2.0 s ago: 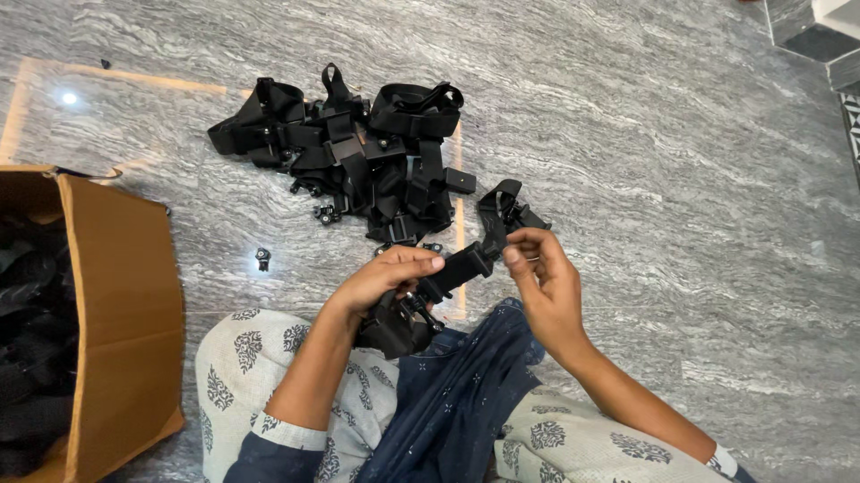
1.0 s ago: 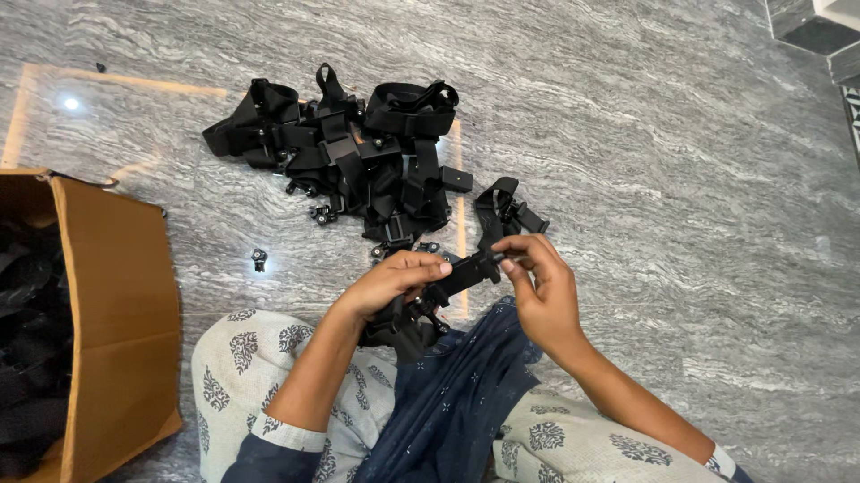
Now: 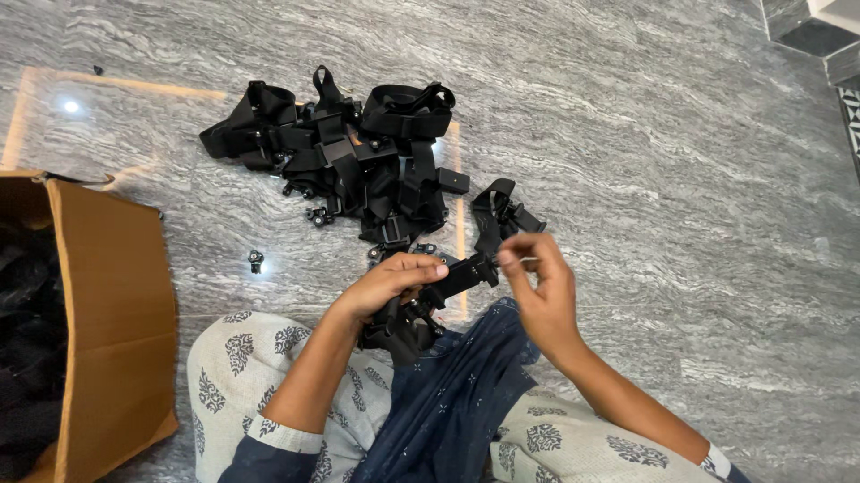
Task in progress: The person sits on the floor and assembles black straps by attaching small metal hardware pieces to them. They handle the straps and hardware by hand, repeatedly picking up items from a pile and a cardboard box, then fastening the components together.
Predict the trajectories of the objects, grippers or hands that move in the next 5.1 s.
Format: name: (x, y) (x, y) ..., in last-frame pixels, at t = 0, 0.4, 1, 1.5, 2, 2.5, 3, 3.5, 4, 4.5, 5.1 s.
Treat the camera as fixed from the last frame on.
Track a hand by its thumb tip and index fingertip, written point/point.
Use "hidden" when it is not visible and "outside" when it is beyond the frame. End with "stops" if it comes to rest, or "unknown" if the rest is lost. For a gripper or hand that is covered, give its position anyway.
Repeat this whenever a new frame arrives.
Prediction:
right hand: (504, 254)/(503, 249) (496, 257)/(499, 256) (520, 252)/(510, 249) (518, 252)/(518, 237) (511, 251)/(512, 242) (508, 258)/(506, 250) (525, 252)/(516, 243) (519, 249)/(513, 243) (505, 255)/(503, 249) (512, 256)/(507, 246) (519, 250)/(512, 241)

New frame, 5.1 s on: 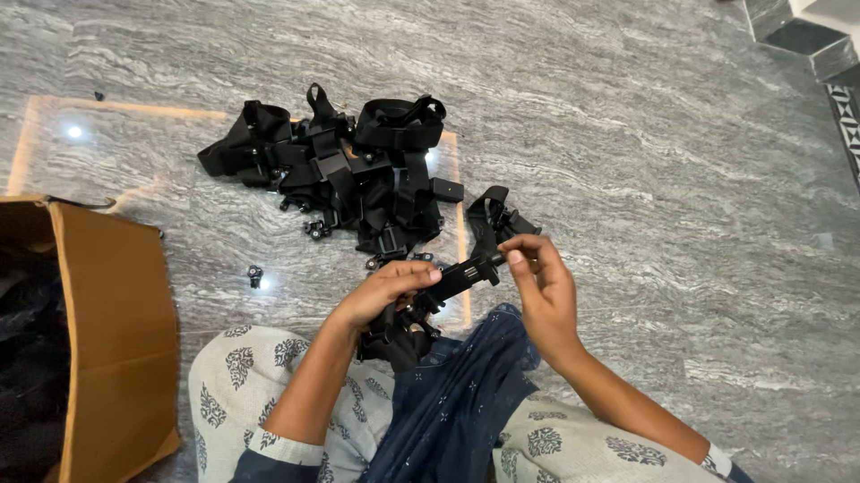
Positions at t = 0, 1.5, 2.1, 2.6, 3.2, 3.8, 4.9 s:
left hand: (436, 274)/(436, 291) (436, 271)/(432, 291) (432, 275)/(431, 291) (432, 270)/(429, 289) (427, 269)/(423, 287) stops
right hand: (513, 253)/(506, 245) (495, 255)/(498, 246) (496, 258)/(493, 258) (500, 262)/(490, 249) (504, 261)/(497, 243) (488, 270)/(485, 261) (486, 266)/(481, 250)

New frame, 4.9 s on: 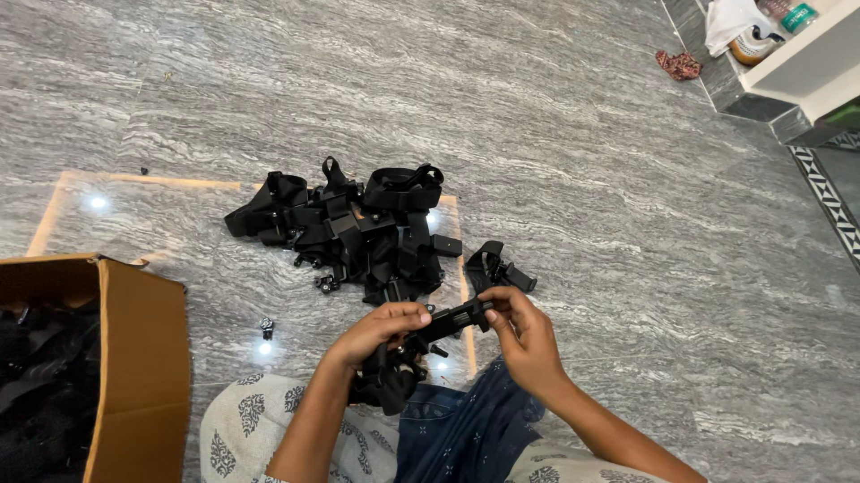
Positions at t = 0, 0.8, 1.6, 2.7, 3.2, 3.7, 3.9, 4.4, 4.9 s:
left hand: (428, 316)/(425, 331) (429, 319)/(428, 331) (433, 318)/(437, 334) (457, 319)/(455, 323) (459, 322)/(453, 327) (454, 321)/(450, 329) (452, 325)/(451, 326) (451, 321)/(451, 327) (451, 317)/(448, 325)
right hand: (486, 311)/(481, 297) (488, 309)/(487, 300) (490, 307)/(484, 292) (466, 322)/(471, 300) (473, 323)/(470, 311) (492, 311)/(477, 307) (465, 324)/(471, 311) (465, 323)/(469, 311) (467, 319)/(463, 305)

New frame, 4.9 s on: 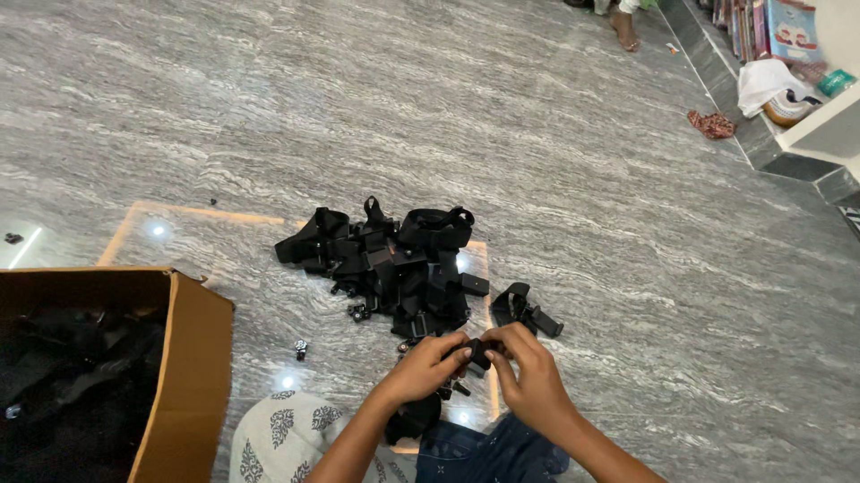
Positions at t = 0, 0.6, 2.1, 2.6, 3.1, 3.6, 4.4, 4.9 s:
right hand: (487, 352)/(485, 338) (493, 350)/(489, 341) (473, 366)/(483, 350) (486, 349)/(490, 339) (484, 351)/(487, 341) (487, 359)/(486, 343) stops

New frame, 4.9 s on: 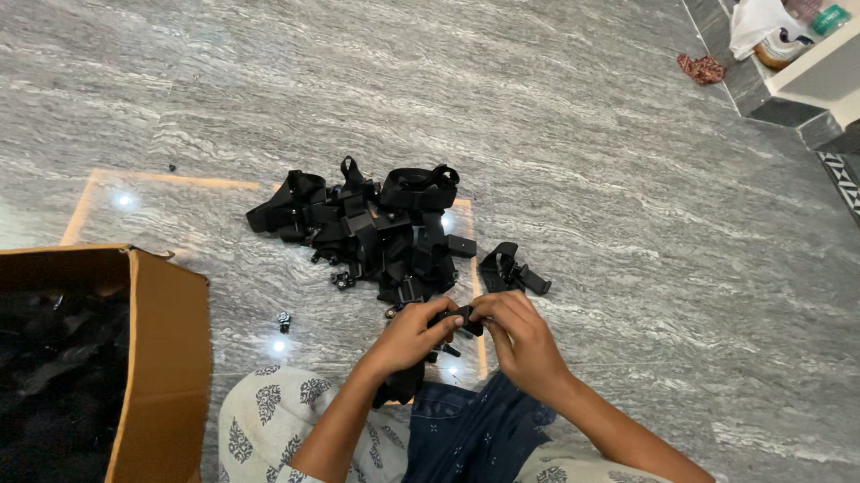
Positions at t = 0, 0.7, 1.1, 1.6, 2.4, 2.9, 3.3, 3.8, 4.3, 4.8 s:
left hand: (464, 319)/(460, 323) (462, 318)/(457, 323) (462, 318)/(456, 322) (464, 320)/(454, 321) (456, 348)/(467, 318) (444, 325)/(468, 322) stops
right hand: (485, 322)/(477, 315) (483, 311)/(485, 300) (484, 309)/(488, 303) (484, 313)/(489, 304) (502, 295)/(511, 309) (501, 303)/(502, 296) (510, 292)/(509, 309) (508, 313)/(500, 300) (509, 300)/(509, 312) (504, 313)/(504, 304)

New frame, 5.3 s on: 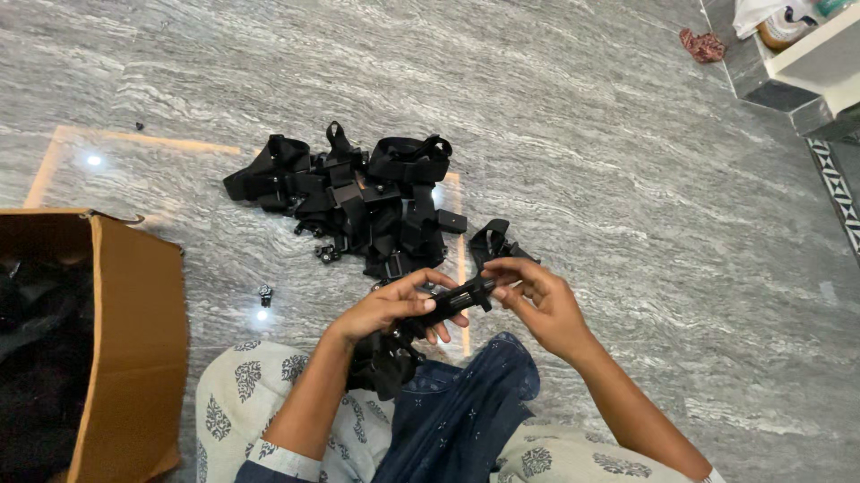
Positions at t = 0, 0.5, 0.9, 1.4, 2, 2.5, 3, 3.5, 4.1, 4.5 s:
right hand: (498, 291)/(490, 273) (495, 280)/(499, 291) (490, 297)/(485, 282) (494, 287)/(490, 274) (496, 285)/(488, 272) (494, 285)/(492, 285) (487, 293)/(488, 285) (499, 283)/(488, 271) (489, 289)/(486, 269) (479, 293)/(482, 283)

